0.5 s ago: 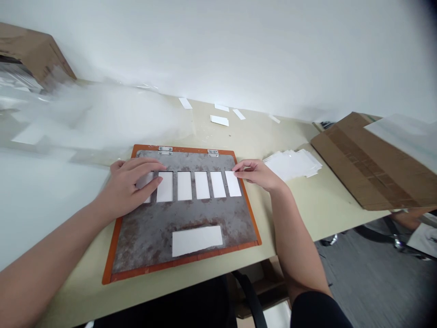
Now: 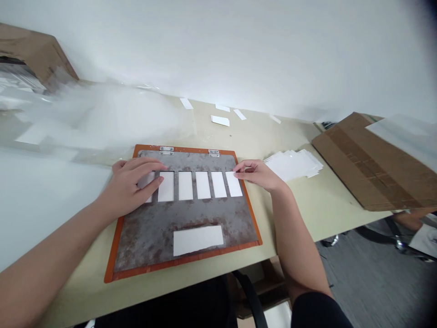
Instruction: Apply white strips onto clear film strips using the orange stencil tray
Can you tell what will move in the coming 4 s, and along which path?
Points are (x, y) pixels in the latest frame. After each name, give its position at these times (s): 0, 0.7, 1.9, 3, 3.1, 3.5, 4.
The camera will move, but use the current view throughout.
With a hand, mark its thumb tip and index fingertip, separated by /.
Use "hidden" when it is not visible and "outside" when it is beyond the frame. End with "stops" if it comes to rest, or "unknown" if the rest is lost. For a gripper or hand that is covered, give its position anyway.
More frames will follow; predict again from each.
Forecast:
right hand: (233, 175)/(234, 174) (243, 194)/(236, 175) (242, 194)/(236, 176) (238, 187)/(245, 172) (238, 183)/(246, 170) (236, 180)/(246, 169) (236, 178)/(247, 168)

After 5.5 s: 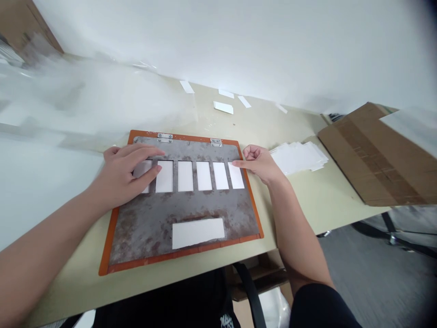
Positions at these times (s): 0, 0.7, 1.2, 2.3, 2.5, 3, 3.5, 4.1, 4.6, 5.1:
grey metal stencil lid: (183, 196) (183, 196) (183, 196) (183, 196) (183, 196) (183, 196) (183, 196) (183, 196) (183, 196) (190, 201)
left hand: (156, 164)/(161, 158) (156, 164)/(161, 158) (157, 163)/(161, 158) (157, 165)/(161, 157) (156, 165)/(160, 158) (153, 163)/(161, 157) (148, 159)/(156, 151) (128, 152)/(157, 149) (129, 153)/(160, 149) (123, 155)/(159, 148)
right hand: (232, 165)/(250, 159) (233, 171)/(249, 163) (239, 177)/(254, 165) (236, 180)/(234, 168) (235, 179)/(234, 169) (186, 260)/(183, 224) (176, 253)/(182, 228) (177, 252)/(191, 224) stops

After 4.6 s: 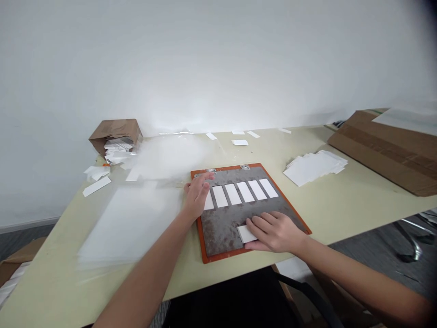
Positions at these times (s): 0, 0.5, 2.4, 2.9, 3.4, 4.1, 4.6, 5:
grey metal stencil lid: (244, 205) (244, 205) (239, 166) (242, 137) (231, 132) (224, 144) stops
left hand: (206, 179)/(215, 176) (207, 180)/(214, 175) (192, 180)/(199, 166) unknown
right hand: (245, 246)/(250, 224) (245, 247)/(249, 224) (255, 160)/(269, 164) (236, 106)/(256, 117) (226, 76)/(233, 99) (211, 119)/(215, 122) stops

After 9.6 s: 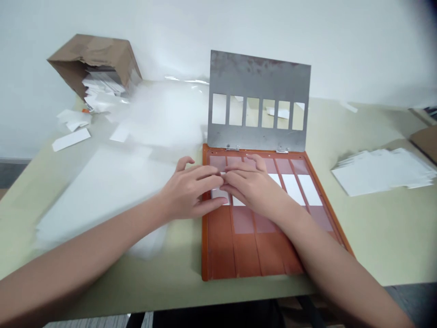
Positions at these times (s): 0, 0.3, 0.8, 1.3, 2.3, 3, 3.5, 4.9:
left hand: (225, 196)/(218, 186) (251, 256)/(237, 226) (250, 269)/(236, 213) (246, 257)/(230, 207) stops
right hand: (224, 184)/(225, 187) (225, 183)/(225, 188) (223, 183)/(226, 188) (224, 183)/(226, 189) (222, 181)/(222, 179) (226, 174)/(218, 170) (228, 180)/(224, 187) (229, 185)/(223, 195)

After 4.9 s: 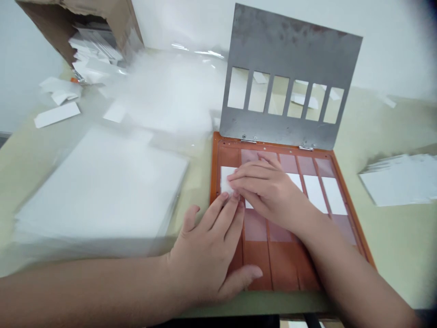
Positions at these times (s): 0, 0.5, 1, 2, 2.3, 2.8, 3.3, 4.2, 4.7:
white strip: (229, 185) (229, 185) (229, 185) (229, 185) (229, 185) (229, 185) (229, 183) outside hidden
clear film strip: (229, 185) (229, 185) (229, 185) (230, 185) (230, 185) (230, 185) (230, 184) outside hidden
left hand: (261, 271)/(242, 207) (261, 273)/(242, 207) (261, 271)/(242, 208) (263, 270)/(241, 208) (263, 270)/(241, 208) (260, 269)/(240, 207) (256, 265)/(238, 204) (245, 257)/(251, 217) (271, 224)/(261, 194)
right hand: (243, 183)/(234, 194) (242, 183)/(233, 191) (242, 184)/(231, 192) (250, 187)/(230, 192) (250, 184)/(224, 187) (261, 178)/(239, 190) (235, 179)/(236, 173) (418, 175)/(413, 164) (430, 184)/(403, 169)

